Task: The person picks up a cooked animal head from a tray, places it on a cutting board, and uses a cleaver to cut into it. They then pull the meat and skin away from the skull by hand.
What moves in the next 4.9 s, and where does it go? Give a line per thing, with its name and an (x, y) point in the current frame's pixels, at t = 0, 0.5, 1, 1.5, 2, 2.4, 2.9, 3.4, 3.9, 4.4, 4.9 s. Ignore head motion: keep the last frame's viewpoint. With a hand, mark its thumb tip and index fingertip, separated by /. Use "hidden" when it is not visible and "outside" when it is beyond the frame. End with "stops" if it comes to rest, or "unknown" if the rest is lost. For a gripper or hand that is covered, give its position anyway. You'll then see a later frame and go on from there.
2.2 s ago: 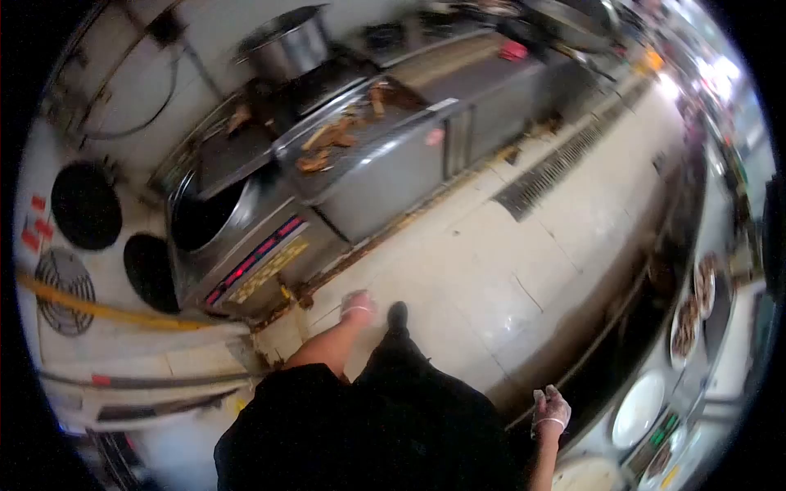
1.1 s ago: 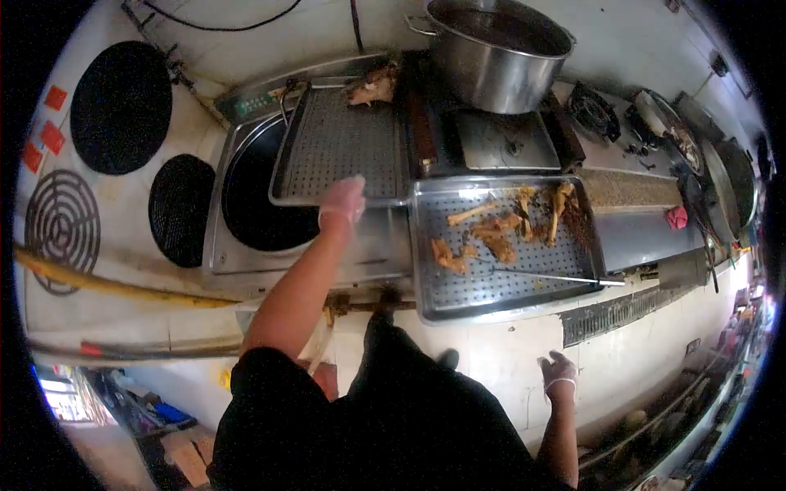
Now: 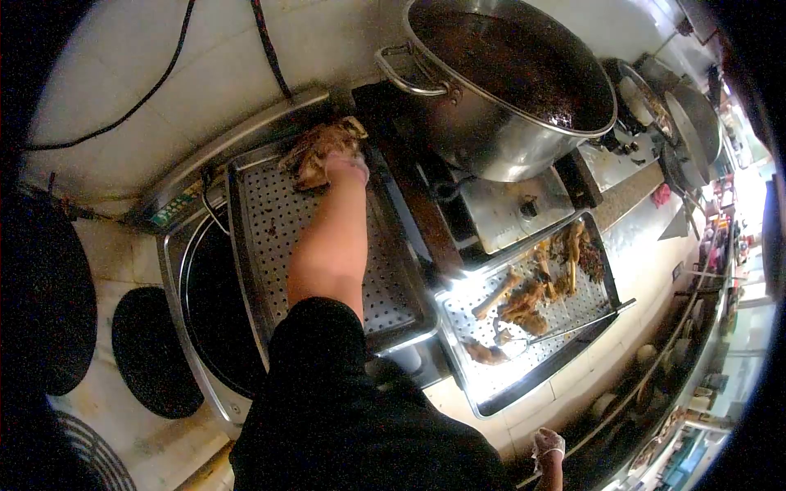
cooked animal head: (324, 150) (314, 158) (332, 203) (605, 414) (622, 483) outside outside outside outside stops
left hand: (334, 149)/(338, 151) (320, 170)/(325, 164) (309, 235)/(327, 217) (568, 437)/(585, 398) (619, 482)/(620, 470) outside outside outside outside outside outside
right hand: (537, 435)/(541, 434) (533, 441)/(536, 434) (535, 437)/(535, 430) (527, 479)/(529, 474) outside outside outside outside outside outside outside

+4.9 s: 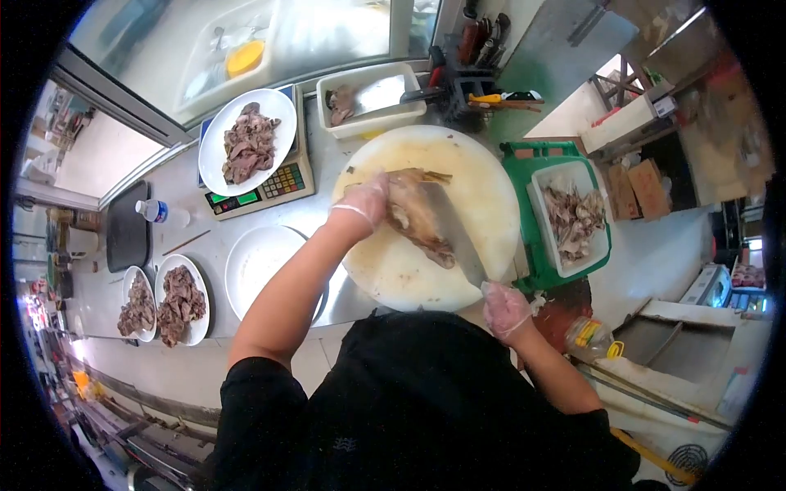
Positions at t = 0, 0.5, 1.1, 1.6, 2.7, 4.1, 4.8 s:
cooked animal head: (414, 214) (412, 216) (411, 221) (409, 221) (416, 217) (435, 237) (415, 215)
cleaver with dark handle: (458, 236) (429, 206) (376, 144) (349, 140) (357, 167) (354, 181) (473, 175)
left hand: (376, 200)/(379, 182) (377, 196)/(378, 187) (379, 202)/(380, 195) (383, 208)/(383, 201) (470, 254)/(480, 240) (496, 277)/(502, 257) (455, 256)/(467, 241)
right hand: (486, 288)/(482, 303) (472, 265)/(467, 256) (401, 152)/(409, 188) (370, 143)/(381, 170) (395, 180)/(417, 193) (394, 198)/(410, 196) (495, 222)/(497, 198)

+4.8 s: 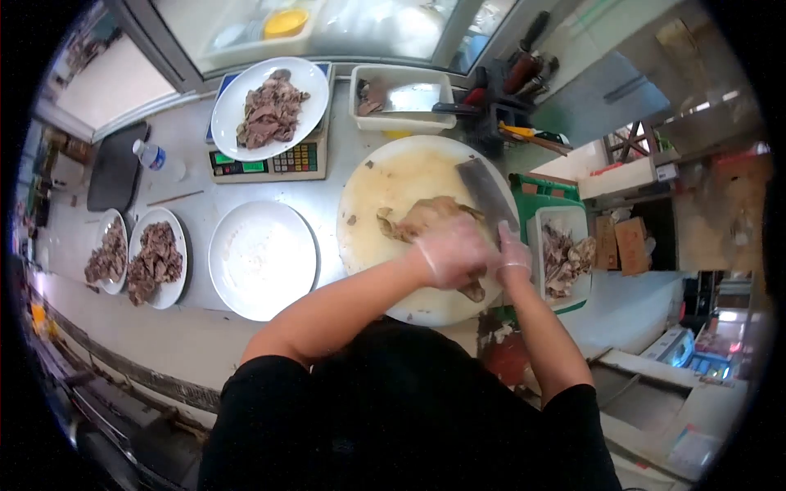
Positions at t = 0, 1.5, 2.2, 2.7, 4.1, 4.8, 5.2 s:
cooked animal head: (435, 226) (431, 212) (422, 212) (424, 212) (439, 236) (434, 237) (427, 233)
left hand: (465, 273)/(480, 262) (431, 182)/(440, 167) (418, 169)/(430, 157) (408, 163)/(418, 154) (460, 225)/(460, 221) (449, 223)/(448, 215) (444, 225)/(444, 217)
right hand: (498, 248)/(504, 225) (455, 253)/(446, 248) (437, 272)/(429, 270) (448, 278)/(440, 272) (451, 247)/(449, 228) (446, 236)/(445, 231) (434, 225)/(432, 227)

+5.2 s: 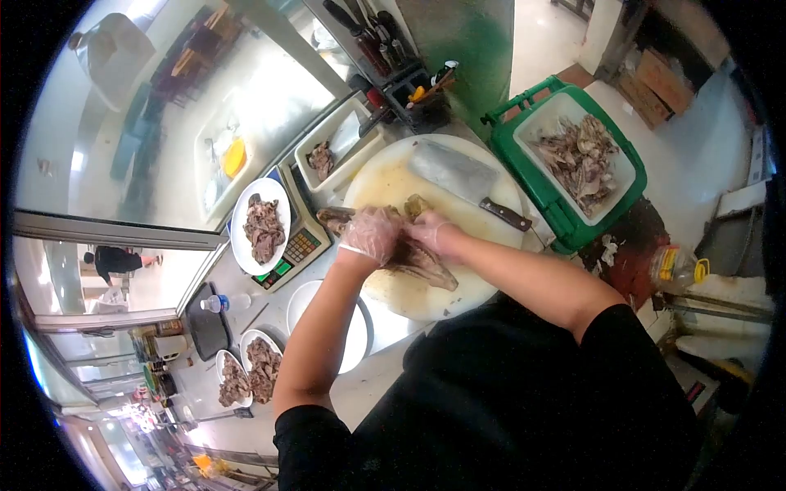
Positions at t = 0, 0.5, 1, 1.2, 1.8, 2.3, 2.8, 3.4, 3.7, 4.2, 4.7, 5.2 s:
cooked animal head: (398, 242) (391, 240) (384, 239) (384, 239) (377, 235) (380, 238) stops
left hand: (391, 232)/(390, 225) (387, 246)/(392, 228) (380, 253)/(384, 242) (379, 255)/(386, 244) (375, 250)/(383, 238) (378, 253)/(387, 242) (377, 256)/(381, 238) (378, 261)/(380, 253) (378, 261)/(379, 252) (383, 259)/(380, 245) (380, 262)/(384, 251) (372, 256)/(376, 249)
right hand: (409, 228)/(415, 229) (396, 225)/(407, 233) (392, 232)/(397, 238) (393, 234)/(399, 239) (414, 254)/(420, 249) (423, 242)/(421, 249) (430, 260)/(435, 267) (424, 251)/(426, 257) (407, 240)/(410, 245) (409, 237)/(402, 245) (392, 227)/(384, 239) (404, 232)/(405, 234)

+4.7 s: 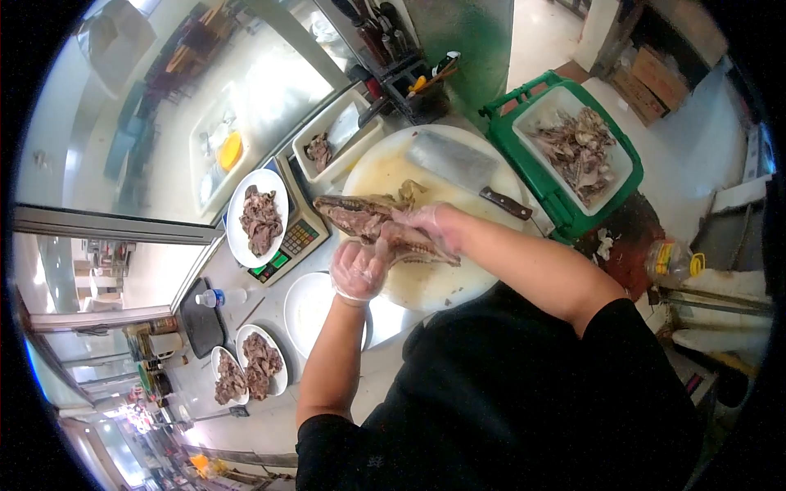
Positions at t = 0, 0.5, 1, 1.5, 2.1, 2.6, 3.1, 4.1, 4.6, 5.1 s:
cooked animal head: (384, 226) (386, 225) (394, 223) (366, 218) (363, 217) (366, 216) (366, 219) (365, 219) (379, 228) (379, 229)
left hand: (383, 249)/(388, 237) (375, 242)/(381, 234) (398, 211)/(398, 191) (405, 225)/(390, 209) (409, 200)/(396, 183) (403, 194)/(397, 183) (412, 200)/(403, 182) (401, 219)/(403, 215) (239, 210)/(236, 204) (215, 208)/(215, 205)
right hand: (394, 214)/(385, 227) (405, 221)/(406, 223) (419, 234)/(419, 210) (425, 234)/(421, 227) (419, 231)/(416, 227) (426, 228)/(425, 223) (428, 228)/(424, 220) (426, 221)/(420, 217) (434, 225)/(431, 220) (433, 228)/(432, 222)

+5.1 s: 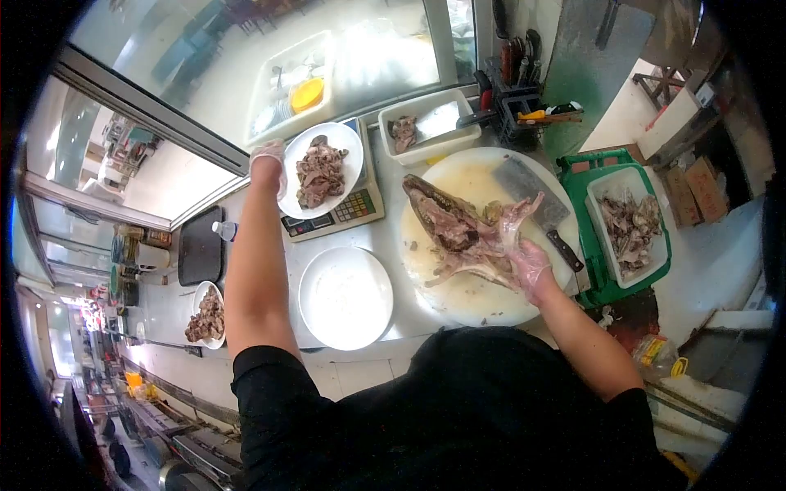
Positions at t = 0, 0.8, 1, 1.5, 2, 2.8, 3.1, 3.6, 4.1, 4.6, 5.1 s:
cooked animal head: (454, 231) (453, 219) (457, 215) (467, 215) (472, 217) (478, 226) (476, 226) (467, 217) stops
jawbone piece: (516, 221) (524, 214) (530, 215) (523, 218) (555, 226) (628, 222) hidden hidden hidden hidden hidden
left hand: (285, 140)/(284, 137) (492, 248)/(500, 243) (492, 244)/(499, 241) (493, 248)/(505, 245) (494, 244)/(500, 244) (493, 261)/(497, 255) (486, 266)/(486, 260) (485, 272)/(485, 264) (485, 272)/(488, 262) (485, 274)/(483, 256) (484, 276)/(486, 267)
right hand: (508, 249)/(505, 243) (511, 238)/(501, 234) (515, 240)/(507, 235) (512, 249)/(506, 244) (543, 231)/(533, 232) (636, 232)/(639, 232) (553, 245)/(557, 230) (481, 256)/(476, 242) (478, 255)/(475, 249) (483, 257)/(479, 253) (473, 258)/(469, 246)

